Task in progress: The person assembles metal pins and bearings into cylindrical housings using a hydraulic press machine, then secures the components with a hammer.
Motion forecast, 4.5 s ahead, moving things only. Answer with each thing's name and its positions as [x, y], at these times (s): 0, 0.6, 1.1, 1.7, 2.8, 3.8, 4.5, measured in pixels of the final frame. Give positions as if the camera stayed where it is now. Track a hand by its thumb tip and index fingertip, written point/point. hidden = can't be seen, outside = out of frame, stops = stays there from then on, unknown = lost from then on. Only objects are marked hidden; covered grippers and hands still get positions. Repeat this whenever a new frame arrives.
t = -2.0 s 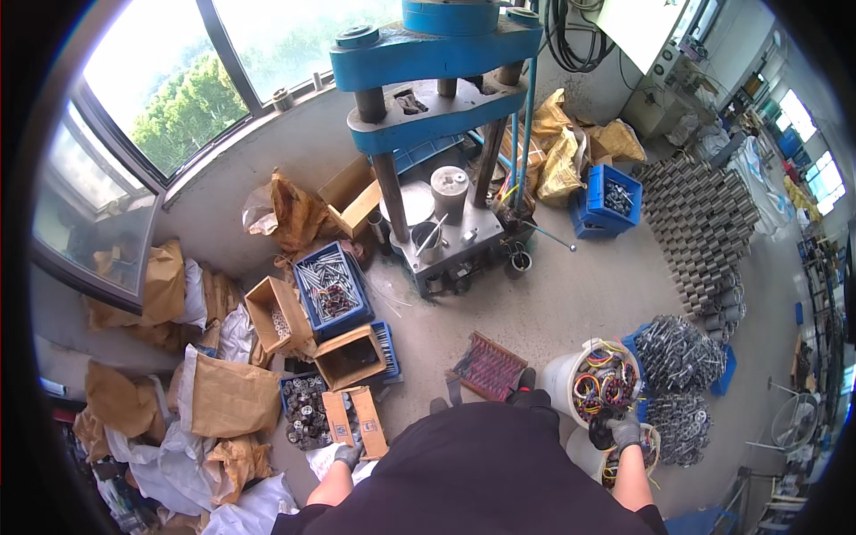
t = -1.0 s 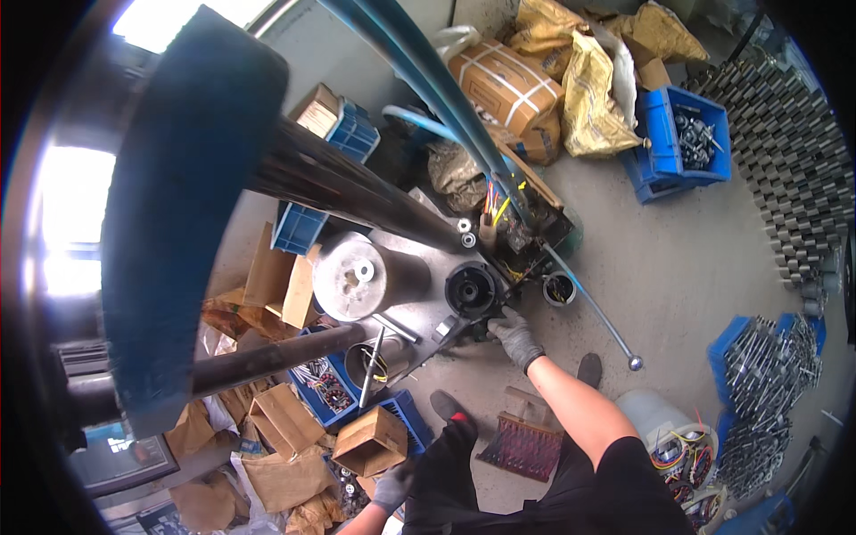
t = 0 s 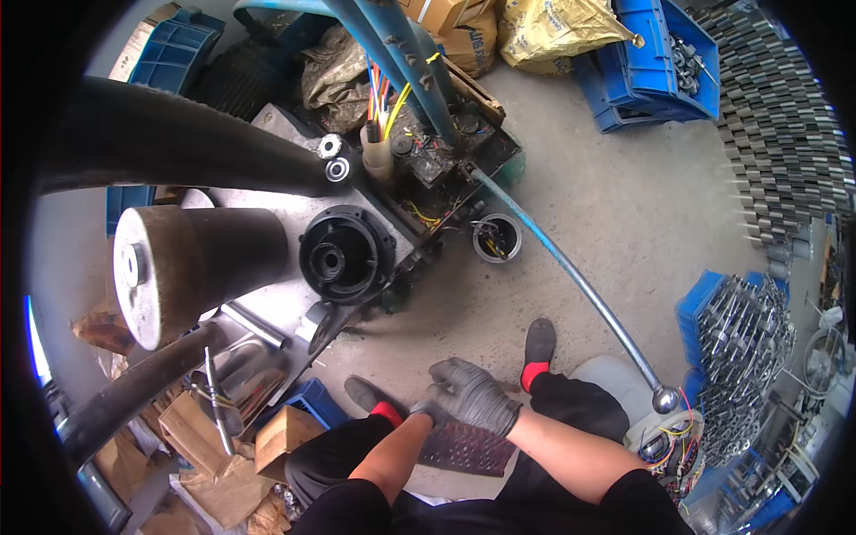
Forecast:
left hand: [455, 407]/[454, 394] [459, 341]/[455, 336] [412, 382]/[414, 367] [271, 453]/[273, 443] [357, 375]/[351, 362] [392, 470]/[387, 461] [400, 477]/[397, 470]
right hand: [433, 389]/[433, 372] [469, 359]/[473, 345] [492, 530]/[497, 525] [479, 357]/[475, 334] [450, 328]/[443, 305] [494, 346]/[486, 331] [470, 289]/[453, 288]

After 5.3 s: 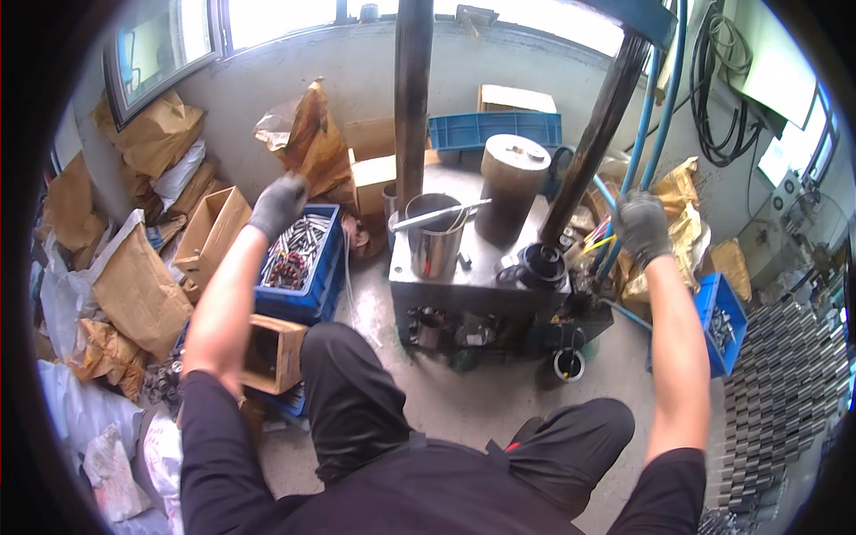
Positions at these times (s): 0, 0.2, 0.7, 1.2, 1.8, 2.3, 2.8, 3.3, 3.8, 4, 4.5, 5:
long steel shaft: [439, 214] [439, 214] [445, 211] [542, 291] [560, 310] [568, 313] [577, 305] [594, 281] [557, 282] [538, 269] [542, 267] [584, 282]
steel cylindrical housing with wired stator: [435, 237] [435, 237] [435, 237] [435, 237] [423, 229] [436, 318] [468, 417] [453, 407] stops
round slotted metal rotor: [510, 274] [510, 274] [510, 274] [510, 274] [510, 274] [510, 274] [510, 274] [510, 274] [497, 275] [497, 274] [496, 314] [498, 333]
left hand: [303, 189]/[302, 190] [389, 174]/[391, 169] [433, 220]/[435, 213] [515, 314]/[522, 291] [434, 254]/[432, 233] [431, 352]/[431, 342] [452, 424]/[457, 423] [506, 330]/[524, 315] [499, 283]/[502, 265] [493, 287]/[496, 271] [498, 312]/[504, 313] [504, 318]/[498, 323]
right hand: [621, 206]/[623, 203] [599, 212]/[604, 209] [536, 330]/[528, 315] [527, 322]/[519, 292] [556, 288]/[547, 293] [555, 301]/[545, 305] [568, 295]/[560, 302] [594, 271]/[593, 271] [555, 267]/[547, 273] [536, 252]/[529, 259] [546, 247]/[538, 251] [602, 260]/[590, 270]

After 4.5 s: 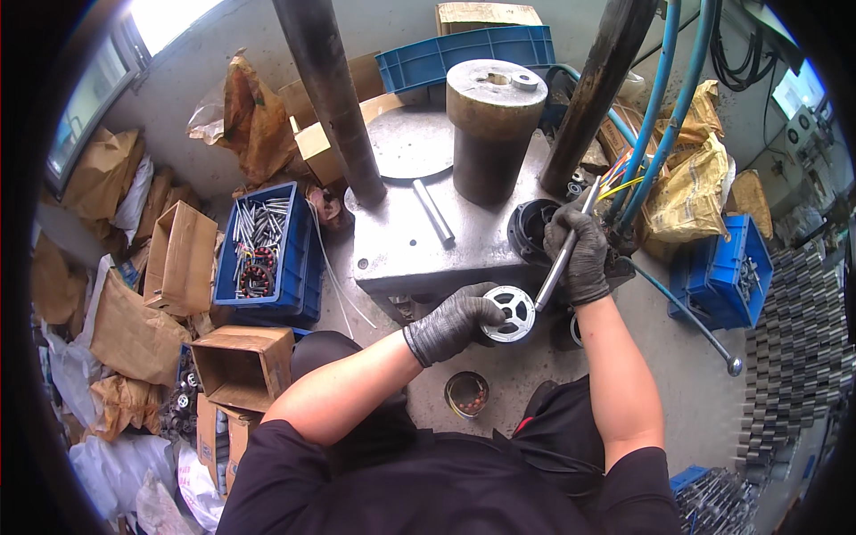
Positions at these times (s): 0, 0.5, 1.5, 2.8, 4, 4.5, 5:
long steel shaft: [567, 246] [633, 294] [555, 300] [380, 200] [514, 14] [512, 34] hidden
round slotted metal rotor: [507, 313] [512, 325] [512, 309] [422, 220] [507, 66] [504, 79] hidden
small steel ball bearing: [524, 82] [524, 82] [524, 82] [537, 183] [490, 251] stops
left hand: [510, 314]/[518, 305] [518, 308]/[512, 310] [520, 286]/[523, 275] [384, 221]/[446, 203] [518, 82]/[489, 59] [321, 272]/[315, 251] [266, 427]/[264, 426]
right hand: [571, 213]/[560, 217] [661, 259]/[640, 267] [522, 305]/[523, 286] [549, 179]/[535, 186] [525, 345]/[524, 315] [552, 351]/[545, 323] [567, 355]/[562, 344]

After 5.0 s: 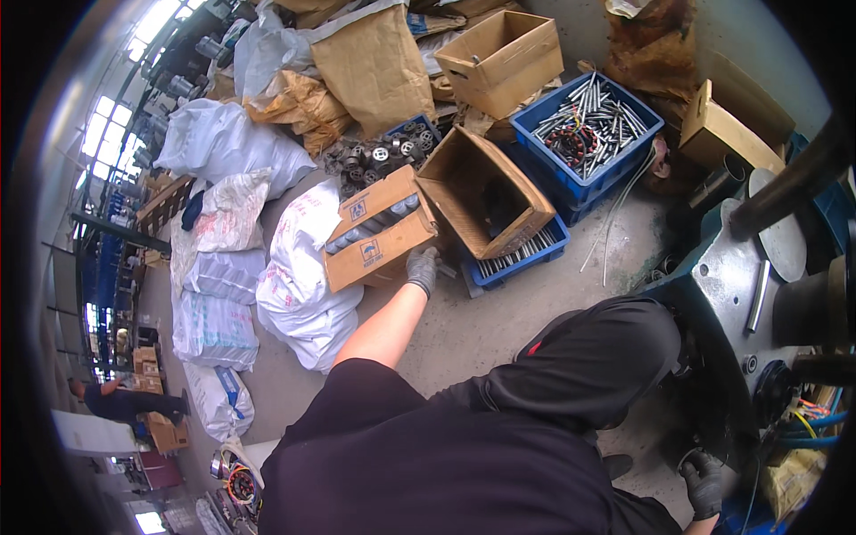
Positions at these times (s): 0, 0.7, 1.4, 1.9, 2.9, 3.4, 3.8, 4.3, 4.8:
small steel ball bearing: [749, 364] [749, 364] [749, 364] [749, 364] hidden hidden hidden hidden [759, 381]
cardboard box of bearing tubes: [380, 230] [377, 232] [390, 252] [391, 254] [401, 247] [385, 231] stops
translucent plastic bearing tube: hidden hidden hidden hidden hidden [430, 248] [445, 258] [602, 344] [748, 431]
left hand: [432, 249]/[430, 245] [378, 244]/[372, 237] [407, 329]/[399, 317] [469, 321]/[467, 311] [436, 295]/[428, 290] [422, 242]/[401, 219] [450, 249]/[446, 238] [767, 420]/[771, 410] [761, 386]/[765, 383]
right hand: [682, 470]/[687, 460] [698, 465]/[696, 456] [702, 457]/[700, 450] [699, 461]/[697, 455] [703, 443]/[699, 432] [707, 446]/[701, 435] [701, 435]/[707, 413] [721, 425]/[733, 402] [745, 448]/[750, 417]

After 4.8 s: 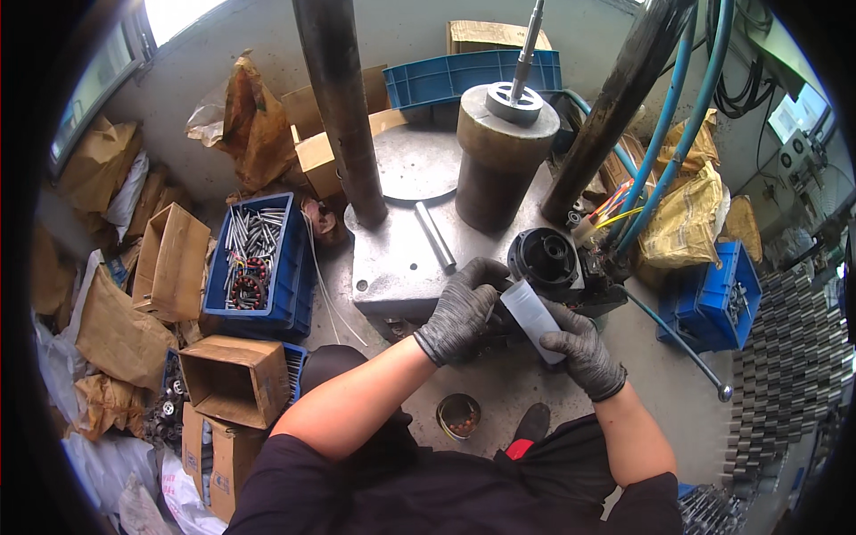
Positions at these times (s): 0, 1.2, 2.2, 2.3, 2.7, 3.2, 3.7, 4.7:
translucent plastic bearing tube: [534, 321] [512, 326] [500, 345] [504, 344] [496, 337] [459, 346] [245, 442] [259, 467]
small steel ball bearing: hidden [484, 279] [462, 269] [428, 245] [394, 243] [386, 256] stops
left hand: [497, 286]/[507, 274] [483, 272]/[493, 259] [464, 269]/[465, 256] [435, 250]/[430, 235] [399, 247]/[392, 226] [463, 344]/[461, 318] [253, 440]/[242, 432] [293, 443]/[291, 440]
right hand: [542, 338]/[529, 307] [506, 355]/[510, 321] [485, 368]/[486, 337] [490, 369]/[490, 337] [492, 364]/[494, 332] [464, 365]/[464, 331] [542, 353]/[529, 333] [579, 343]/[575, 337]

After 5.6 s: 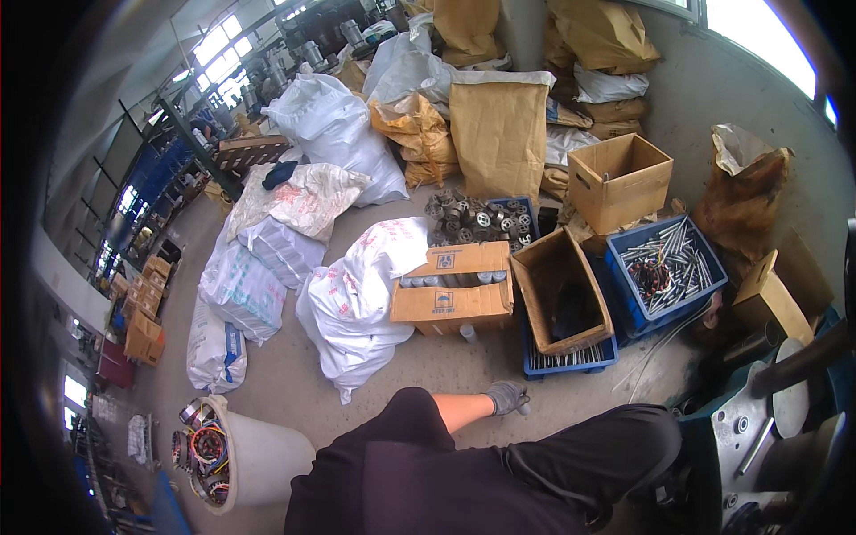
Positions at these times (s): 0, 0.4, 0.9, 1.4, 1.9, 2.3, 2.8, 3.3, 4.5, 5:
translucent plastic bearing tube: [522, 405] [566, 446] [635, 506] outside outside outside outside [703, 531] [708, 528] [657, 387]
small steel ball bearing: hidden hidden hidden hidden hidden [729, 527] [735, 492] [738, 456] stops
left hand: [529, 399]/[523, 394] [732, 461]/[732, 449] outside outside outside [733, 521]/[737, 520] [737, 466]/[742, 458] [747, 490]/[737, 495] [707, 534]/[721, 533] [684, 376]/[689, 366]
right hand: outside [699, 529]/[712, 511] outside outside outside outside outside outside/[702, 532] [697, 532]/[704, 521] outside

